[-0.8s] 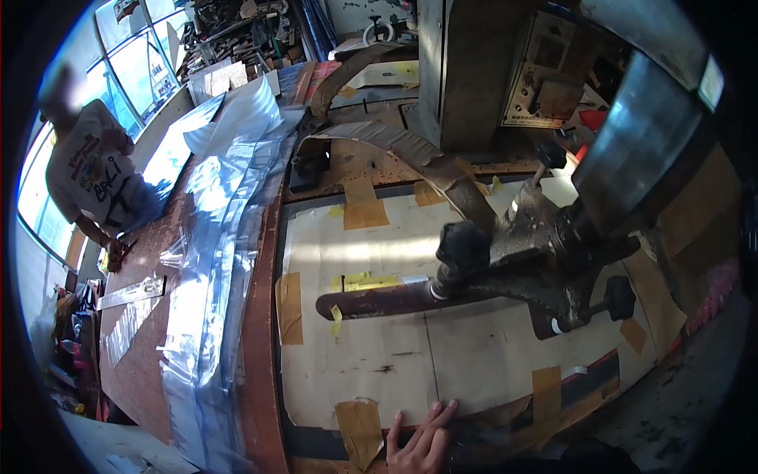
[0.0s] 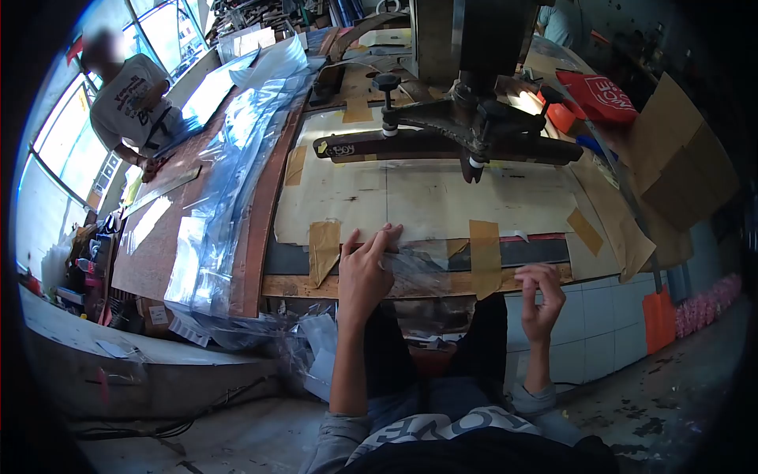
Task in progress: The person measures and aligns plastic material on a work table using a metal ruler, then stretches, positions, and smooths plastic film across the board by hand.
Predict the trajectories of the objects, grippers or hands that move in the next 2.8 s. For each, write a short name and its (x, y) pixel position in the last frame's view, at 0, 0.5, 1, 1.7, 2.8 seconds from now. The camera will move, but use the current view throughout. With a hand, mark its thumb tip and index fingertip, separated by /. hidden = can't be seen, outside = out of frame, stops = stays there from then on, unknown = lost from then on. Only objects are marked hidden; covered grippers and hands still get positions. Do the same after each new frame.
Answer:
right hand: (521, 280)/(517, 281) (514, 275)/(512, 263) (514, 276)/(513, 264) (404, 229)/(403, 202) (448, 211)/(450, 184)

